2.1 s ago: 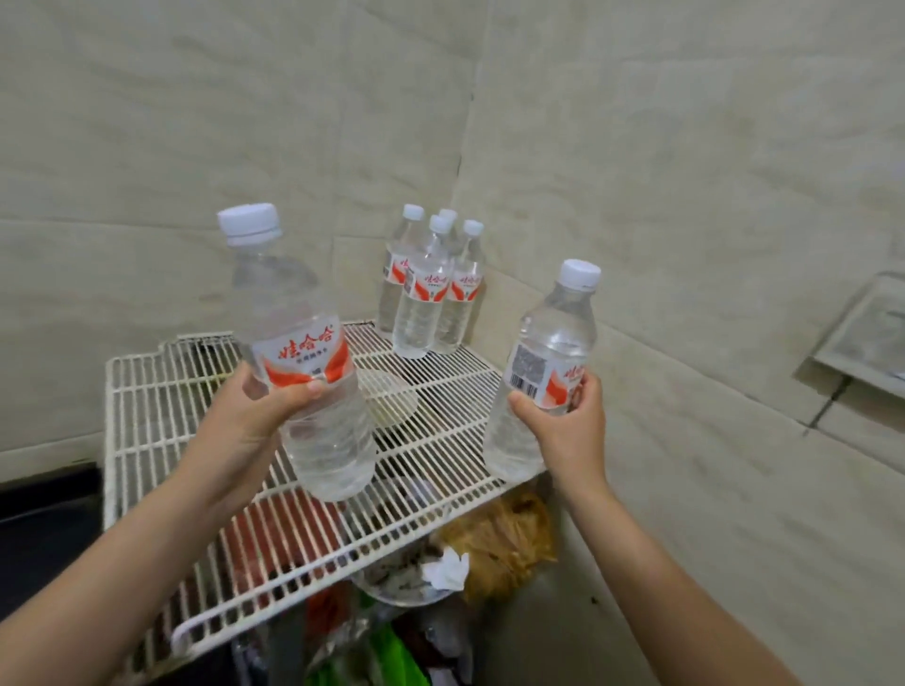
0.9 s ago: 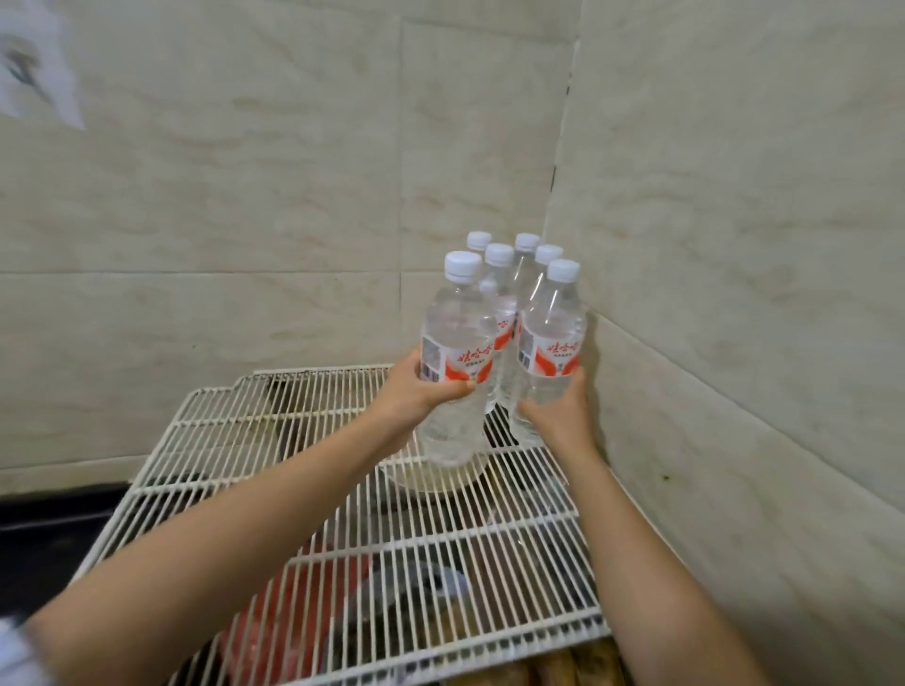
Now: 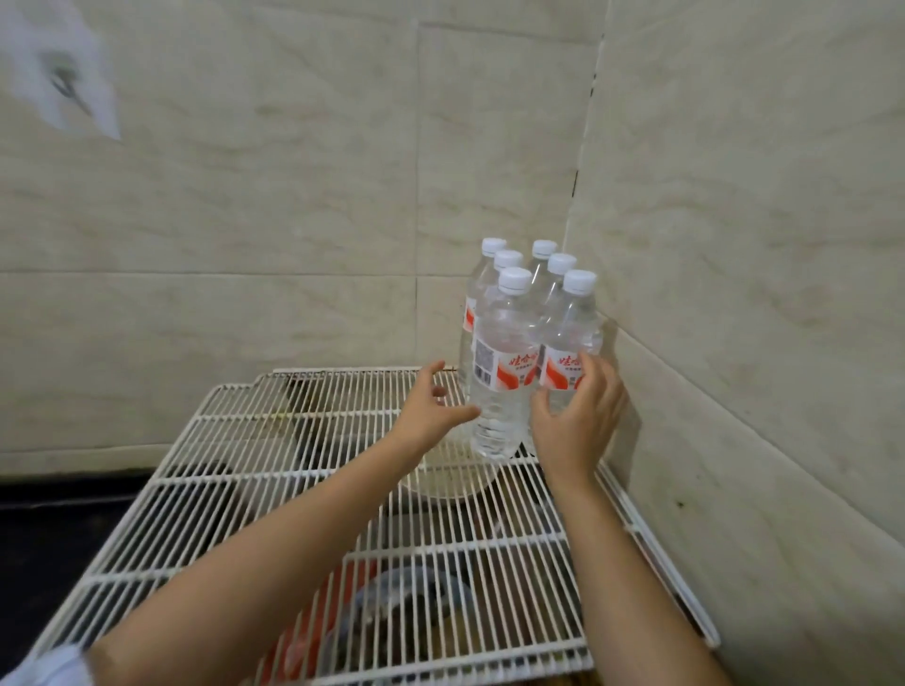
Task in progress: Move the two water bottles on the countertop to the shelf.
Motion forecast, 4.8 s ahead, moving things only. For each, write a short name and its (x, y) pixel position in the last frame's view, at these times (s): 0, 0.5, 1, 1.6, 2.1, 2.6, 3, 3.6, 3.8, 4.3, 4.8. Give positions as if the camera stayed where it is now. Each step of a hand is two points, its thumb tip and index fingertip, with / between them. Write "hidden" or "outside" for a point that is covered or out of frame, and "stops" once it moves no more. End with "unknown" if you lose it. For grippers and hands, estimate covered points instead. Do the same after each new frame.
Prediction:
left hand: (481, 406)/(445, 357) (149, 517)/(130, 492) outside unknown
right hand: (543, 379)/(579, 348) (404, 463)/(397, 428) (225, 571)/(210, 524) unknown

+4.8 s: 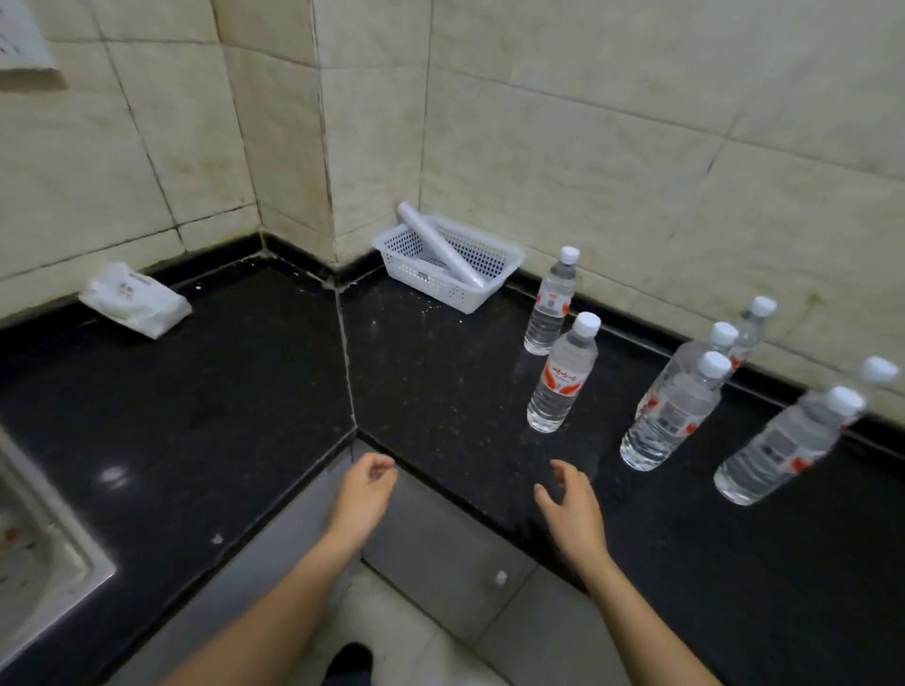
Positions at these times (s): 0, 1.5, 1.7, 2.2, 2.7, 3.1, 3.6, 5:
clear water bottle with red label: (563, 375) (588, 371) (589, 380) (572, 366) (543, 423) (633, 559) outside hidden
clear water bottle with red label: (552, 301) (552, 301) (554, 299) (523, 333) (490, 366) (559, 452) outside outside
left hand: (391, 470)/(394, 465) (558, 321)/(529, 285) (571, 313)/(547, 283) (526, 347)/(530, 327) (482, 375)/(507, 370) (546, 470)/(581, 458) outside unknown
right hand: (536, 486)/(551, 462) (573, 359)/(614, 358) (576, 365)/(616, 367) (548, 361)/(587, 344) (521, 420)/(555, 394) (595, 540)/(663, 529) outside unknown

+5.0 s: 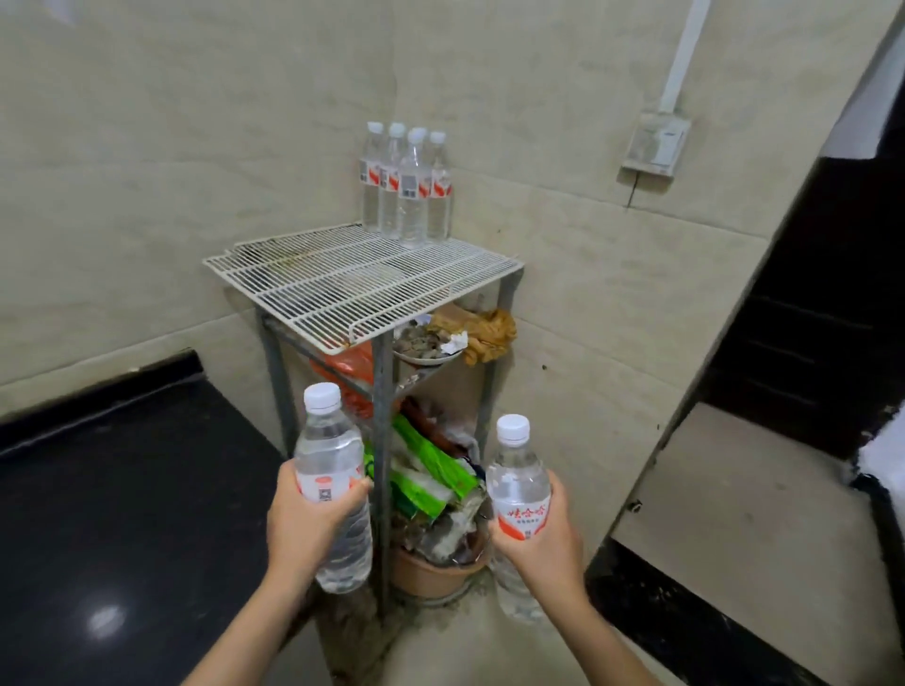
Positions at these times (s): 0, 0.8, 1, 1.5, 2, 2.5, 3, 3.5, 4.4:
clear water bottle with red label: (519, 516) (520, 278) (468, 209) (340, 180) (338, 179) (344, 176) (353, 176) stops
clear water bottle with red label: (332, 488) (299, 236) (266, 190) (203, 177) (235, 181) (274, 181) (323, 162) (331, 175) (356, 163)
left hand: (372, 480)/(328, 455) (324, 237)/(284, 220) (290, 202)/(252, 179) (232, 187)/(188, 172) (261, 185)/(218, 174) (297, 184)/(254, 176) (340, 171)/(291, 168) (311, 189)/(263, 179) (280, 274)/(238, 273)
right hand: (485, 520)/(526, 463) (495, 291)/(523, 257) (449, 220)/(474, 189) (326, 184)/(348, 159) (325, 186)/(349, 163) (335, 194)/(353, 185) (300, 123)/(327, 119) (329, 133)/(313, 129) (300, 243)/(271, 233)

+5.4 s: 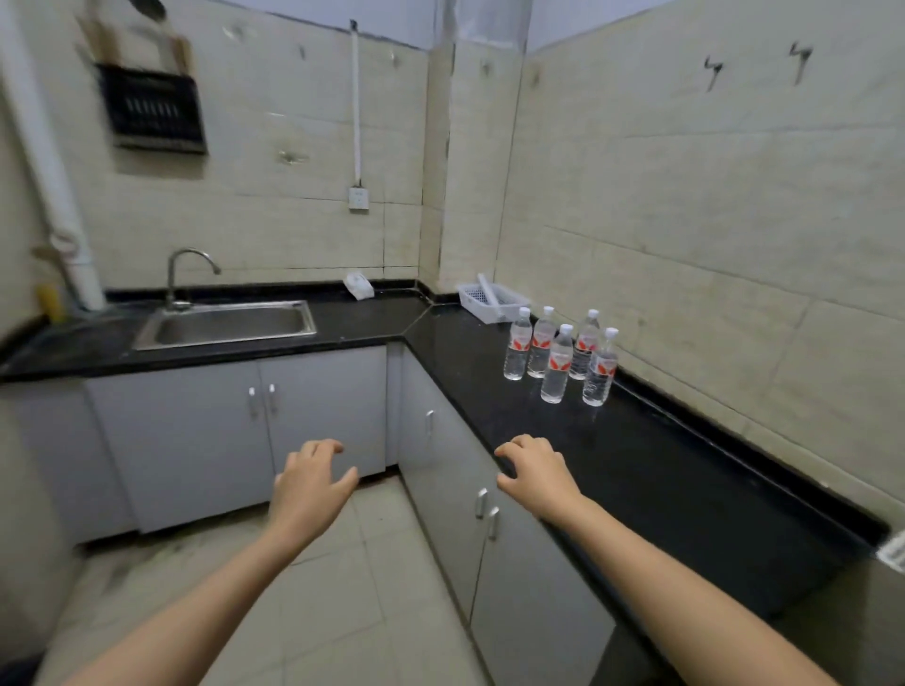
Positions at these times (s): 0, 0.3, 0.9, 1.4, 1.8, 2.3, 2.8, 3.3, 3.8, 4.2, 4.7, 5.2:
clear water bottle with red label: (518, 344) (518, 344) (518, 344) (518, 344) (518, 344) (518, 344) (518, 344) (521, 346) (503, 340) (500, 341) (487, 344) (470, 378)
clear water bottle with red label: (540, 342) (540, 342) (540, 342) (540, 342) (540, 342) (540, 342) (540, 342) (540, 342) (541, 342) (519, 344) (490, 364) (460, 436)
left hand: (350, 463)/(337, 444) (285, 447)/(277, 432) (208, 367)/(198, 360) (228, 355)/(223, 353) (314, 342)/(314, 342) (433, 342)/(435, 342) (486, 359)/(487, 352) (517, 352)/(521, 344) (501, 341)/(508, 343) (498, 344)/(505, 343) (479, 353)/(494, 342) (451, 382)/(482, 385)
right hand: (498, 471)/(496, 447) (426, 439)/(429, 419) (309, 373)/(308, 364) (305, 362)/(308, 357) (376, 357)/(385, 355) (481, 361)/(491, 360) (510, 363)/(520, 363) (529, 348)/(539, 348) (530, 336)/(554, 337) (508, 341)/(528, 337) (482, 356)/(502, 357) (459, 419)/(475, 430)

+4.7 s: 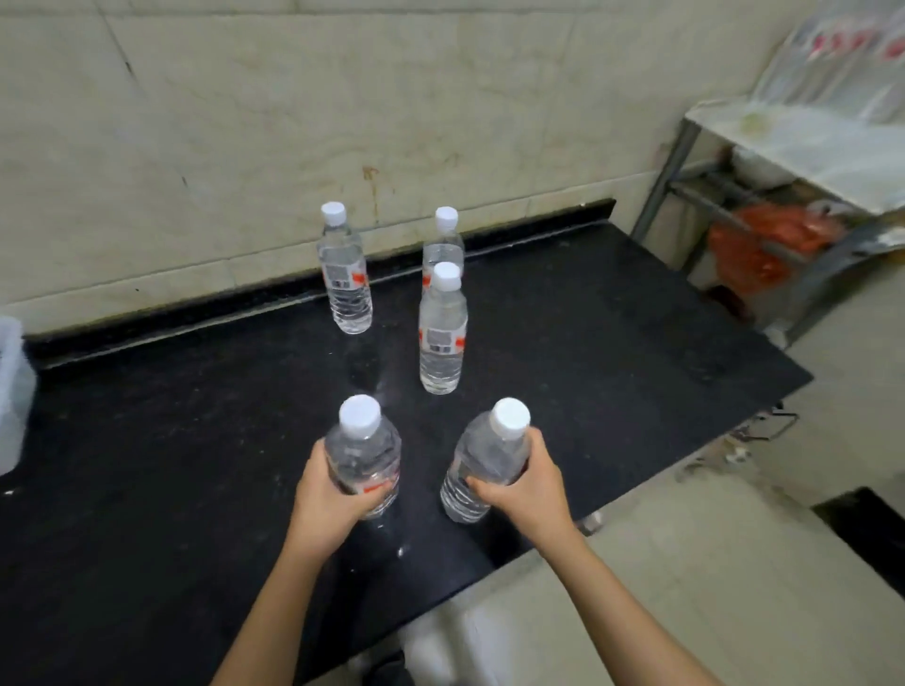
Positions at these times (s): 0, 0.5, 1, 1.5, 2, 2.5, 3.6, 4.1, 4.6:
clear water bottle with red label: (363, 460) (627, 504) (793, 395) (901, 321) (834, 230) (888, 128) (747, 83) (758, 96) (770, 72)
clear water bottle with red label: (485, 461) (830, 541) outside outside outside outside (846, 51) stops
left hand: (395, 488)/(360, 438) (712, 569)/(645, 487) (889, 436)/(834, 382) outside outside outside (855, 70)/(840, 40) (871, 79)/(855, 53) (873, 59)/(853, 42)
right hand: (463, 479)/(499, 428) (821, 547)/(870, 511) outside outside outside outside (861, 28)/(890, 19) (873, 39)/outside (883, 91)/(887, 71)

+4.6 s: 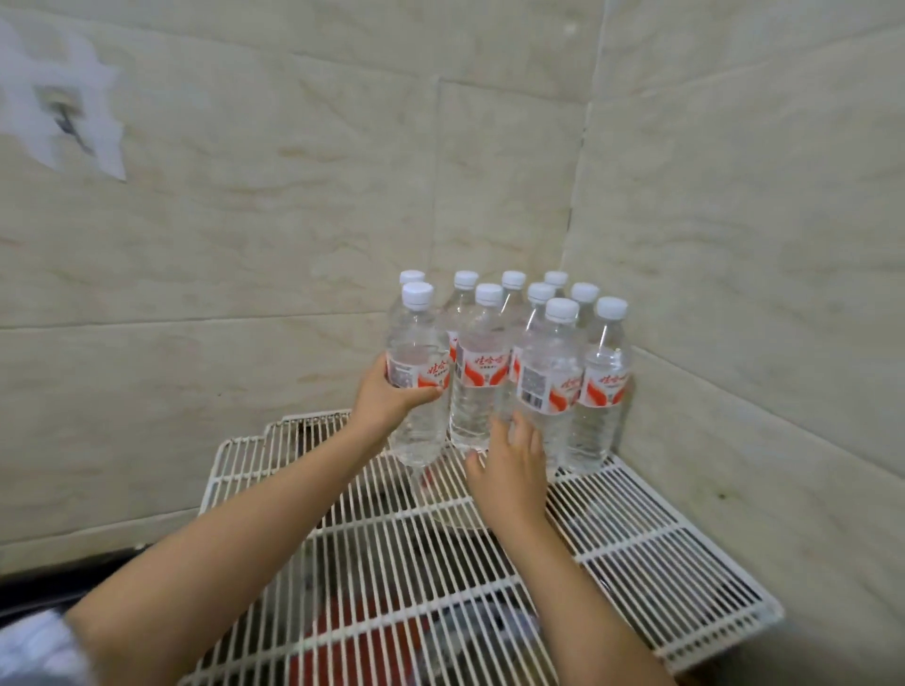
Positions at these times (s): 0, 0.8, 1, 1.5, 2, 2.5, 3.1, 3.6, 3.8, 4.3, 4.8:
left hand: (442, 394)/(421, 365) (406, 430)/(372, 382) (319, 456)/(294, 414) unknown
right hand: (471, 443)/(492, 406) (452, 456)/(456, 433) (419, 473)/(417, 459) outside unknown

